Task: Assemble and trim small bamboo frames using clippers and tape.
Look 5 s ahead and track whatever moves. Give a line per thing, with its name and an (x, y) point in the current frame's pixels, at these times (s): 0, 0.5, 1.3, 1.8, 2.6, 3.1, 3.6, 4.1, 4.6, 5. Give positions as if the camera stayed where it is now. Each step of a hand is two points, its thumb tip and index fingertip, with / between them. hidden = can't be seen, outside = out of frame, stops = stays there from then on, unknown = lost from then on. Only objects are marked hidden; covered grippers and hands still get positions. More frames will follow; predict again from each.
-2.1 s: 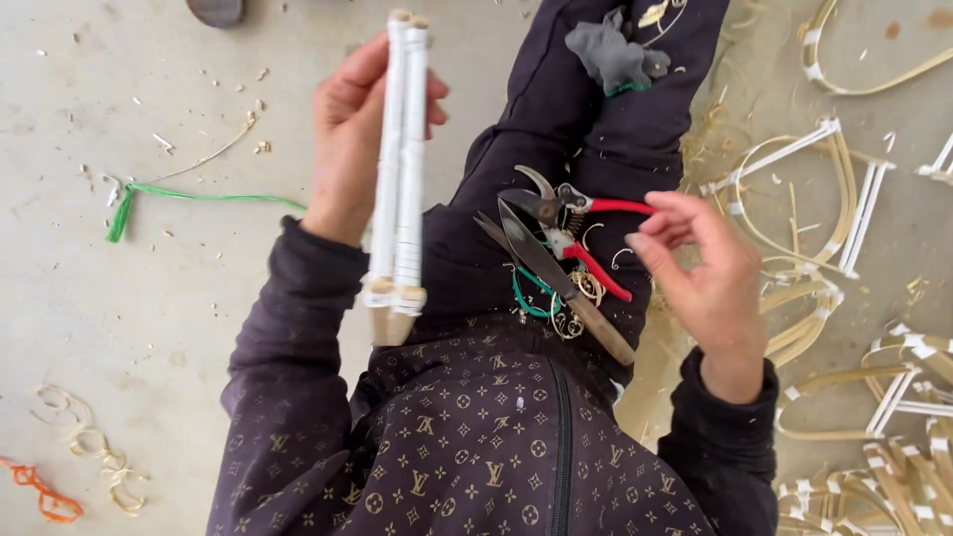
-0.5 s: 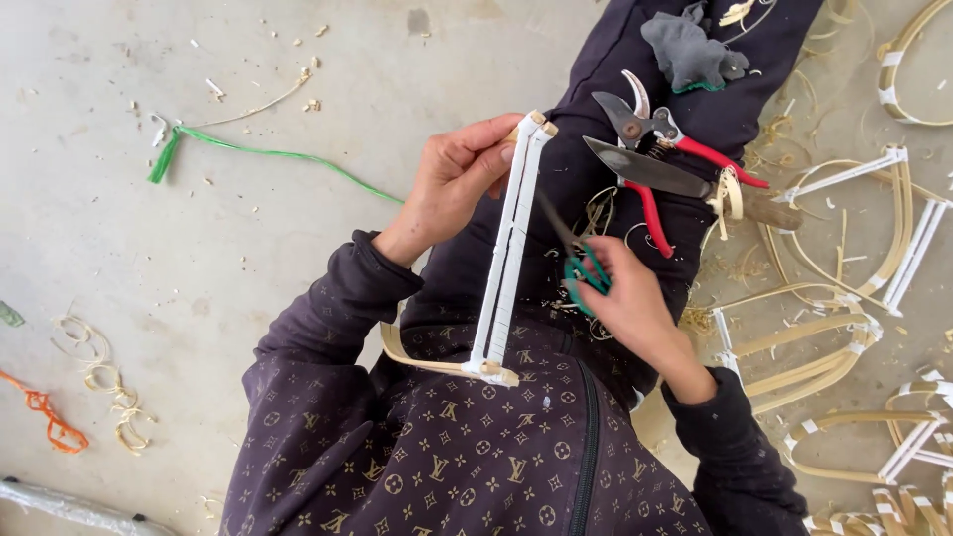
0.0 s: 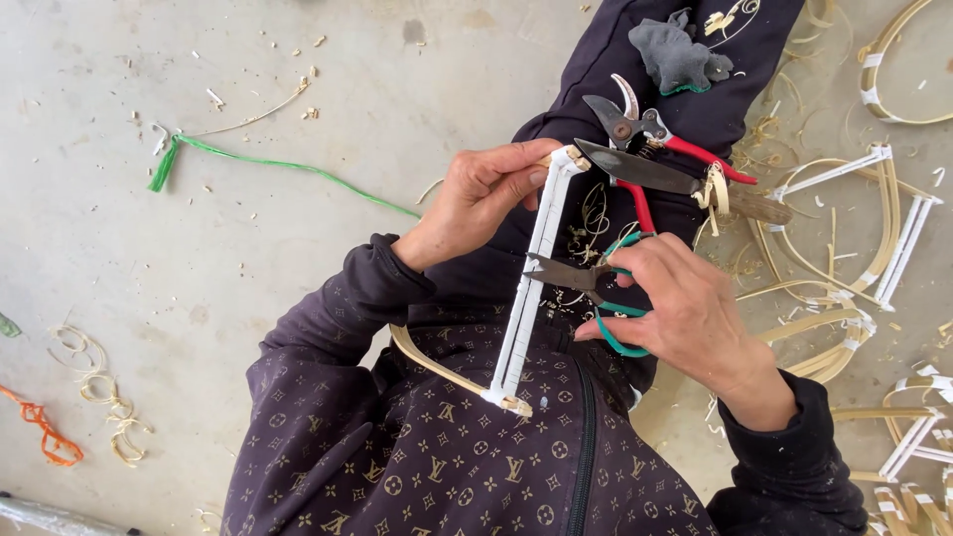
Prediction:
U-shaped bamboo frame with white taped crossbars: (499, 298) (498, 285) (462, 257) (456, 266) (475, 226) (472, 244) (461, 250) (469, 252) (482, 320) (515, 201)
red-handled pruning shears: (645, 149) (645, 149) (645, 149) (645, 149) (645, 149) (642, 152) (671, 161) (713, 206) (820, 226) (724, 204)
wooden-handled knife: (685, 183) (685, 183) (685, 183) (693, 191) outside (745, 7) stops
green-handled scissors: (599, 283) (643, 272) (567, 267) (559, 274) stops
left hand: (543, 173)/(567, 148) (524, 156)/(547, 130) (530, 145)/(559, 112) (529, 150)/(561, 118) (525, 149)/(551, 118) (530, 157)/(560, 130) (526, 160)/(552, 143) (529, 156)/(556, 145) (546, 188)/(577, 170) (477, 94)/(497, 32)
right hand: (578, 334)/(614, 263) (606, 301)/(650, 255) (591, 262)/(600, 225) (669, 202)/(692, 172) (714, 19)/outside (616, 209)/(665, 129) (666, 222)/(709, 125) (681, 221)/(689, 177) (723, 214)/(792, 162) (658, 217)/(693, 157)

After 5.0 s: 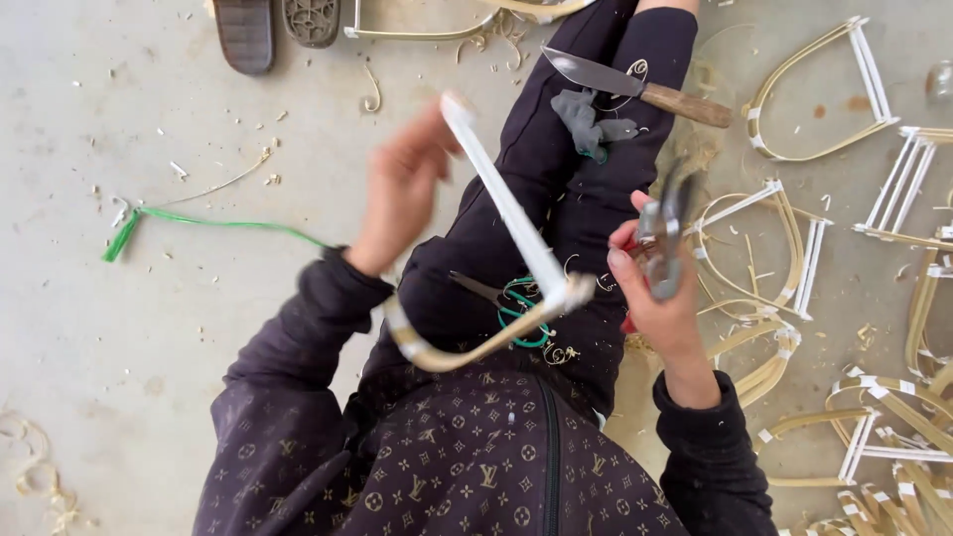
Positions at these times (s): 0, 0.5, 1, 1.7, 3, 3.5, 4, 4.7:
U-shaped bamboo frame with white taped crossbars: (484, 253) (517, 278) (478, 343) (487, 370) (454, 266) (521, 102) (565, 238) (543, 235)
red-handled pruning shears: (660, 246) (619, 214) (608, 253) (618, 271) (597, 215) (588, 221) stops
left hand: (443, 163)/(458, 114) (489, 273)/(533, 229) (542, 231)/(565, 212) (533, 257)/(565, 244) (474, 174)/(497, 133) (420, 99)/(427, 34) (426, 195)/(461, 186) (471, 236)/(493, 226)
right hand: (608, 259)/(630, 208) (569, 231)/(588, 188) (567, 274)/(581, 230) (606, 288)/(621, 224) (581, 226)/(619, 188) (561, 269)/(580, 200) (651, 130)/(647, 103) (583, 122)/(586, 67)

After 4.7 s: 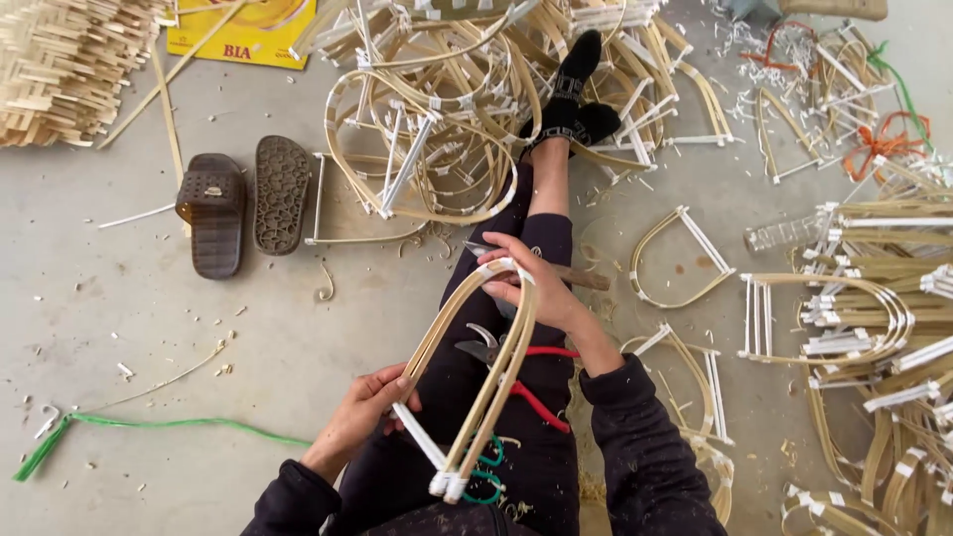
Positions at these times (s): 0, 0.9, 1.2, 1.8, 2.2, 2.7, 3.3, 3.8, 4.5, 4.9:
U-shaped bamboo frame with white taped crossbars: (469, 372) (411, 352) (369, 334) (450, 362) (455, 334) stops
wooden-handled knife: (543, 270) (535, 269) (593, 264) (548, 454) (505, 452) (504, 459) stops
left hand: (406, 381)/(425, 370) (401, 375)/(423, 360) (394, 365)/(415, 341) (450, 396)/(473, 376) (453, 387)/(469, 371) stops
right hand: (488, 283)/(485, 247) (510, 255)/(515, 247) (597, 257)/(596, 246) (530, 405)/(509, 376) (496, 397)/(483, 399) (490, 393)/(478, 398) (491, 391)/(477, 396) (488, 392)/(476, 396) stops

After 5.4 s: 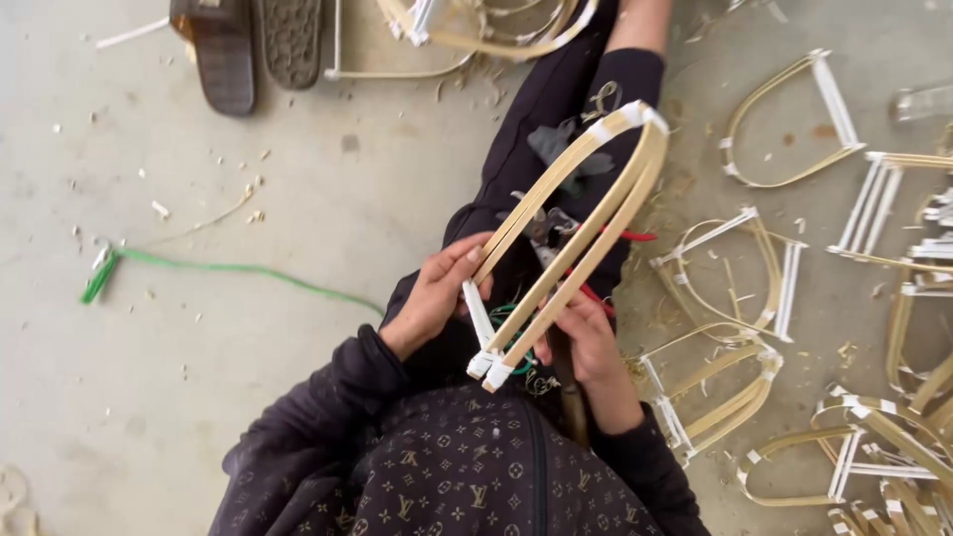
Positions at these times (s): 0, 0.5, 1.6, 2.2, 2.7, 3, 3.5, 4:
U-shaped bamboo frame with white taped crossbars: (563, 246) (609, 298) (553, 372) (608, 413) (646, 384) (585, 384) (626, 390) (643, 386)
wooden-handled knife: (563, 365) (518, 349) (569, 357) (498, 363) (510, 359) (563, 353) (496, 360) (501, 357)
left hand: (477, 251)/(498, 236) (493, 270)/(520, 264) (461, 290)/(480, 302) (499, 291)/(517, 300) (507, 280)/(528, 291) (464, 295)/(483, 307) (475, 290)/(494, 301) (491, 290)/(510, 299)
right hand: (558, 306)/(541, 296) (514, 336)/(508, 296) (553, 325)/(552, 294) (497, 349)/(498, 302) (504, 344)/(517, 286) (537, 327)/(532, 317) (491, 346)/(486, 303) (498, 346)/(499, 293)

